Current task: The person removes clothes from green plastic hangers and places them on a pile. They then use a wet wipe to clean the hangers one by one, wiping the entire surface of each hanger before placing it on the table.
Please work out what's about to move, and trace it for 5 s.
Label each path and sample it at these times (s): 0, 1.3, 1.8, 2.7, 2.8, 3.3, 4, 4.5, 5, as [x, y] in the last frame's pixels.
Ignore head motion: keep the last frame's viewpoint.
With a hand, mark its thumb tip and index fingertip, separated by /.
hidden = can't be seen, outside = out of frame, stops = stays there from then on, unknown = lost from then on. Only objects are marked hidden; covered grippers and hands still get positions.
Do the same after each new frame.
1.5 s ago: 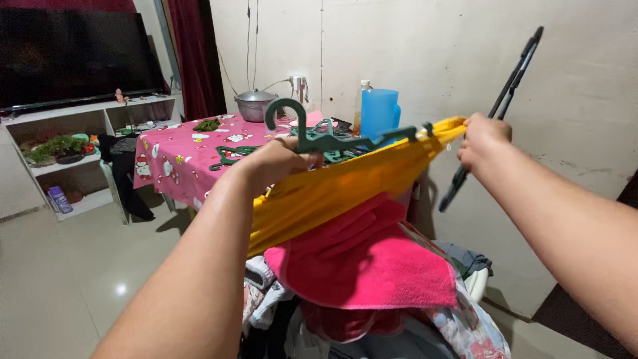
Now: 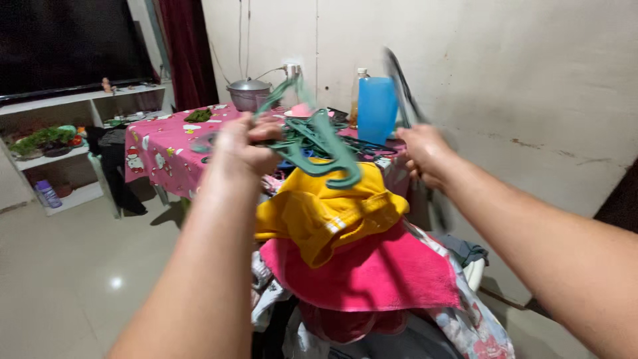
pale green plastic hanger: [304, 145] [587, 177] [394, 124] [328, 127] [330, 125] hidden hidden hidden hidden
black plastic hanger: [414, 125] [566, 157] [387, 113] [330, 125] [332, 123] hidden hidden hidden hidden
left hand: [254, 110]/[254, 121] [543, 122]/[551, 136] [369, 95]/[369, 113] [317, 142]/[299, 148] [320, 139]/[303, 144] [420, 141]/[406, 131] outside outside outside
right hand: [394, 133]/[392, 143] [608, 186]/[585, 190] [428, 135]/[421, 143] [346, 144]/[349, 142] [346, 144]/[351, 143] [426, 153]/[426, 151] outside outside outside

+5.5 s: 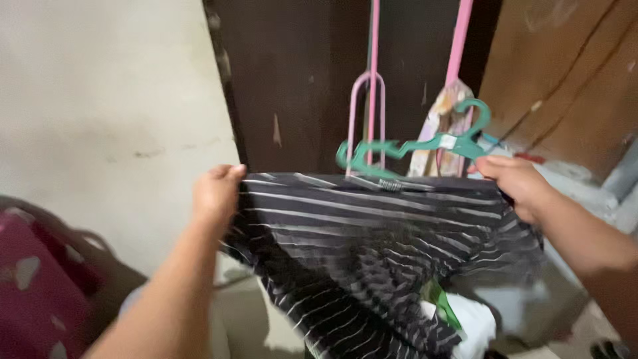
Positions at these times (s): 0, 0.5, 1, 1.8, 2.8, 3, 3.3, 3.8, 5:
black striped shirt: [374, 249] [358, 268] [356, 270] [94, 333] outside outside stops
green plastic hanger with sticker: [439, 155] [402, 71] [364, 129] [189, 211] [101, 311] [151, 283] [215, 260] [258, 279] [309, 320]
green checked shorts: outside outside outside outside outside outside outside outside [380, 325]
dark green plastic hanger: hidden hidden hidden hidden hidden hidden hidden [333, 284] [365, 259]
left hand: [245, 172]/[245, 177] [376, 209]/[367, 204] [374, 226]/[355, 212] [16, 179]/[61, 168] outside outside [151, 258]/[171, 267] [252, 262]/[255, 278] [336, 270]/[337, 284]
right hand: [479, 168]/[470, 174] [419, 114]/[417, 118] [370, 149]/[364, 151] [170, 245]/[152, 270] [75, 328]/[60, 348] [124, 299]/[111, 316] [206, 261]/[198, 276] [361, 295]/[363, 296] [355, 286]/[337, 284]

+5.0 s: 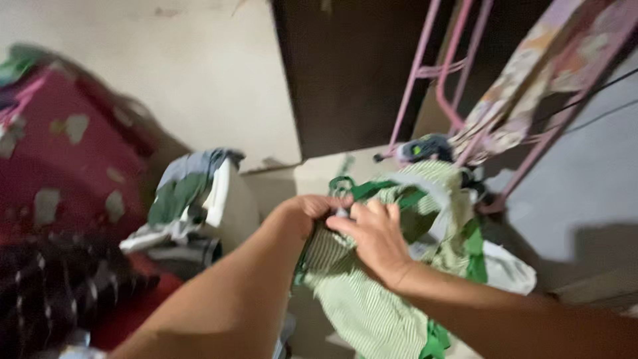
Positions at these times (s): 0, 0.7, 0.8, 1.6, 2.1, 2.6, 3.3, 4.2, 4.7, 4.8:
green plastic hanger with sticker: [314, 234] [284, 103] [287, 51] outside hidden hidden [188, 208] [302, 204] [319, 190] [322, 188]
green checked shorts: [384, 269] [348, 224] [347, 213] [200, 224] outside [11, 246] stops
dark green plastic hanger: [384, 194] [365, 139] [378, 120] [200, 28] [19, 108] outside hidden hidden hidden hidden
bright green shorts: [454, 299] [454, 299] [454, 299] [454, 299] [454, 299] [454, 299] [454, 299] [420, 246] stops
left hand: [345, 198]/[345, 212] [318, 122]/[286, 108] [273, 104]/[264, 113] outside unknown
right hand: [355, 233]/[331, 226] [480, 146]/[474, 131] [462, 149]/[456, 133] outside/[212, 21] [79, 100]/[65, 114] outside [300, 214]/[297, 224] [401, 197]/[401, 166] [402, 201]/[402, 180] [404, 200]/[404, 179]

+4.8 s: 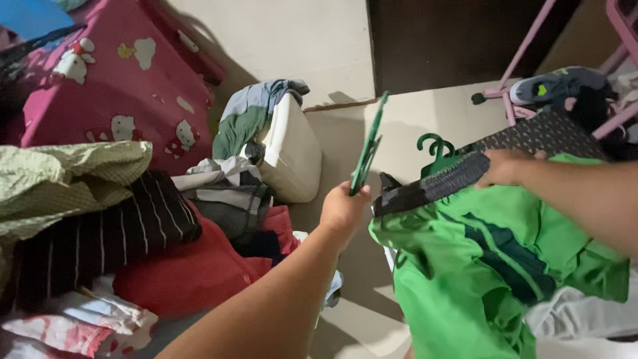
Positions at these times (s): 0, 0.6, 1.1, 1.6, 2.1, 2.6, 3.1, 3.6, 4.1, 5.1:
green plastic hanger with sticker: [366, 165] [549, 121] hidden hidden hidden hidden hidden outside hidden [367, 169]
bright green shorts: [488, 249] [497, 312] outside outside [482, 169] [235, 193] outside [71, 204] [106, 218] [106, 218]
dark green plastic hanger: [442, 163] [491, 151] [575, 31] hidden hidden hidden hidden hidden hidden hidden
left hand: [370, 186]/[366, 191] [529, 134]/[530, 166] unknown
right hand: [482, 186]/[488, 156] [617, 155]/[617, 106] unknown

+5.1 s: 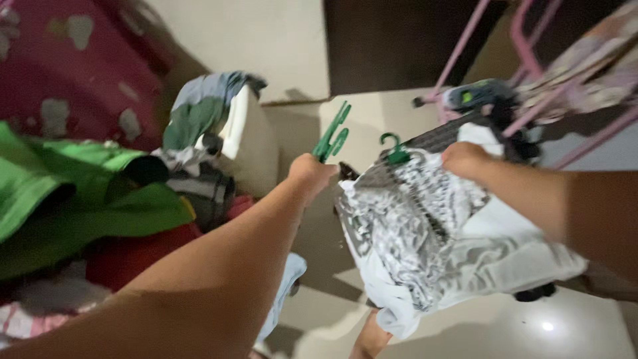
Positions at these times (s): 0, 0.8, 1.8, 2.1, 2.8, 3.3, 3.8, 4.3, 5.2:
green plastic hanger with sticker: [329, 145] [350, 153] [427, 127] [360, 71] [274, 57] [92, 47] outside hidden [47, 116]
grey and white patterned garment: [414, 214] [416, 208] [482, 201] [455, 211] [332, 241] [299, 217] [57, 255] outside [15, 199]
dark green plastic hanger: [401, 160] [420, 153] [452, 60] [464, 58] [326, 63] hidden hidden hidden hidden
left hand: [335, 166]/[325, 174] [387, 155]/[357, 159] [459, 59]/[473, 88] [372, 16]/[400, 47] outside outside outside unknown
right hand: [445, 167]/[446, 165] [442, 157]/[455, 141] [530, 105]/[509, 108] [563, 90]/[550, 86] [395, 118]/[372, 115] [350, 131]/[345, 127] unknown

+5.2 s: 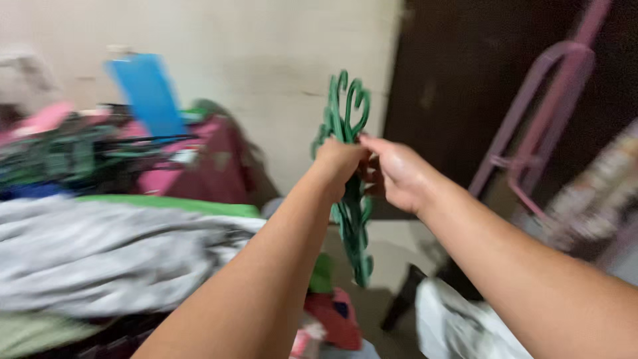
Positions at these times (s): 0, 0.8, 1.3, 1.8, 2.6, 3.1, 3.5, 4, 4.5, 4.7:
green plastic hanger with sticker: [347, 179] [406, 269] [404, 272] [438, 197] [488, 178] [446, 99] [264, 147] [215, 238] [102, 291] [1, 209]
white strappy top: [454, 324] [507, 337] [502, 330] [563, 262] [612, 350] outside outside outside hidden outside
dark green plastic hanger: hidden [489, 289] [491, 278] [562, 198] [564, 47] [530, 77] [328, 102] [449, 47] [27, 52] outside
left hand: [367, 147]/[365, 157] [420, 260]/[411, 262] [416, 265]/[408, 266] [457, 200]/[448, 196] [558, 114]/[544, 134] [484, 147]/[483, 128] [306, 130]/[283, 135] [238, 226]/[273, 226] [71, 223]/[122, 224] outside
right hand: [362, 139]/[353, 152] [515, 304]/[526, 303] [504, 290]/[506, 290] [604, 210]/[586, 208] [619, 112]/[584, 110] [591, 170]/[581, 184] [540, 322]/[517, 278] [400, 176]/[388, 174] [94, 214]/[9, 233] [17, 206]/outside

